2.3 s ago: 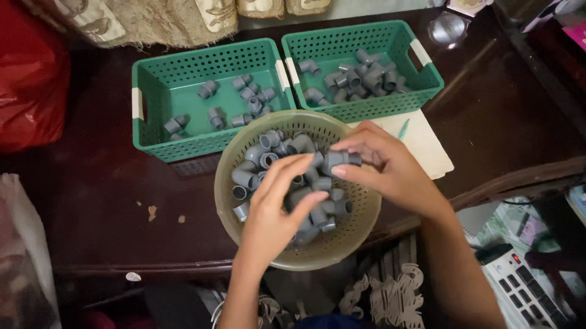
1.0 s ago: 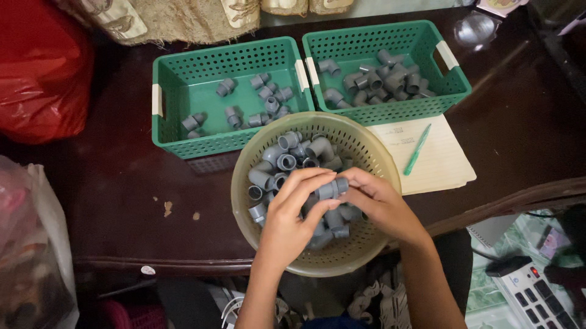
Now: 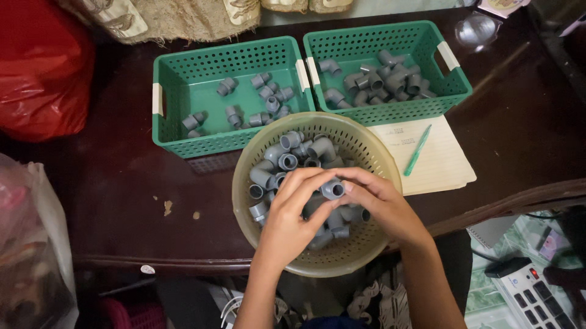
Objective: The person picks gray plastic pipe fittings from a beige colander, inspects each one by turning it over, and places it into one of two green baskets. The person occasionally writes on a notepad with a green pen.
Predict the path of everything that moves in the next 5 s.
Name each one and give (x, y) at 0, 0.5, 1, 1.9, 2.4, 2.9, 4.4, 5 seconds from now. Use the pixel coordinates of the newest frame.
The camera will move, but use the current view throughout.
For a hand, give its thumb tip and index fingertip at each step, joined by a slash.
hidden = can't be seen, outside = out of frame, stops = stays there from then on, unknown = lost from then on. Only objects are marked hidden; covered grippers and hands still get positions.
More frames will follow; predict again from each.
left hand: (334, 200)/(334, 172) (336, 200)/(339, 170) (333, 198)/(334, 172) (333, 196)/(332, 172) (331, 198)/(331, 174) (331, 200)/(334, 176) (332, 196)/(331, 171) (322, 196)/(332, 177)
right hand: (346, 185)/(329, 170) (343, 187)/(332, 169) (351, 177)/(334, 166) (349, 181)/(340, 173) (348, 184)/(337, 178) (339, 190)/(330, 173) (347, 185)/(338, 172) (338, 196)/(335, 173)

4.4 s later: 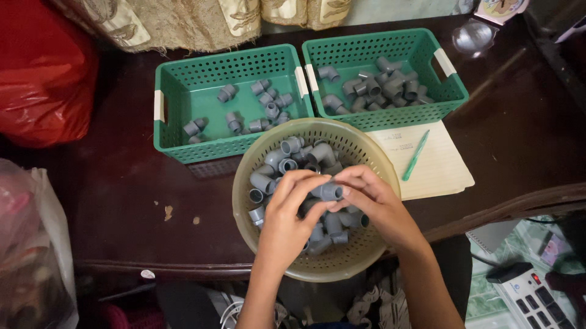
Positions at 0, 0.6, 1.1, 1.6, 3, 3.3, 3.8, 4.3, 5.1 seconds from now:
gray straight pipe fitting: (328, 192) (326, 194) (329, 195) (331, 193) (336, 198) (336, 201) (329, 199) (330, 192) (330, 188)
left hand: (330, 201)/(328, 176) (321, 201)/(329, 181) (336, 207)/(331, 180) (337, 205)/(330, 184) (340, 209)/(339, 185) (334, 204)/(340, 188) (322, 203)/(336, 191) (334, 203)/(331, 179) (335, 202)/(327, 176)
right hand: (345, 190)/(336, 177) (337, 201)/(333, 178) (342, 195)/(341, 185) (343, 188)/(338, 198) (347, 195)/(334, 185) (343, 198)/(332, 175) (339, 210)/(334, 182) (337, 207)/(338, 187) (345, 195)/(336, 170)

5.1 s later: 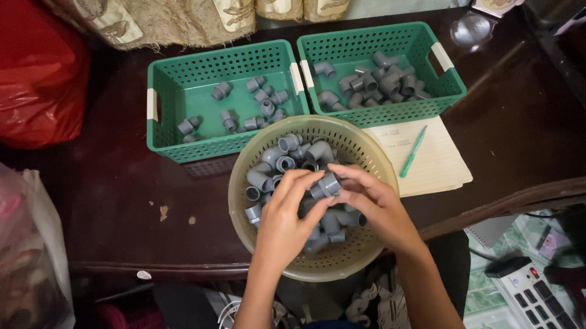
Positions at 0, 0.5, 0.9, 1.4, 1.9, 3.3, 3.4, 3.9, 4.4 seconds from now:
left hand: (330, 201)/(322, 175) (328, 201)/(324, 174) (328, 203)/(327, 177) (336, 206)/(327, 182) (339, 209)/(328, 184) (332, 203)/(324, 176) (336, 204)/(326, 177) (339, 208)/(325, 183) (337, 207)/(332, 181)
right hand: (341, 193)/(332, 168) (346, 189)/(329, 176) (343, 191)/(329, 182) (345, 189)/(334, 180) (344, 187)/(336, 177) (340, 188)/(329, 180) (341, 188)/(330, 181) (341, 189)/(332, 180) (342, 192)/(336, 183)

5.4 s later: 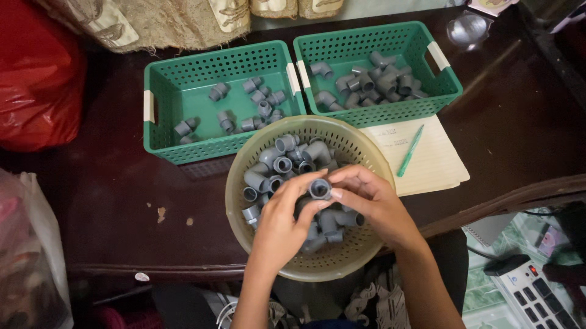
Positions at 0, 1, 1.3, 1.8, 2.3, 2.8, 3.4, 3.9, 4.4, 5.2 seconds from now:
right hand: (336, 194)/(332, 178) (330, 201)/(326, 169) (331, 203)/(326, 170) (331, 199)/(324, 169) (332, 198)/(326, 170) stops

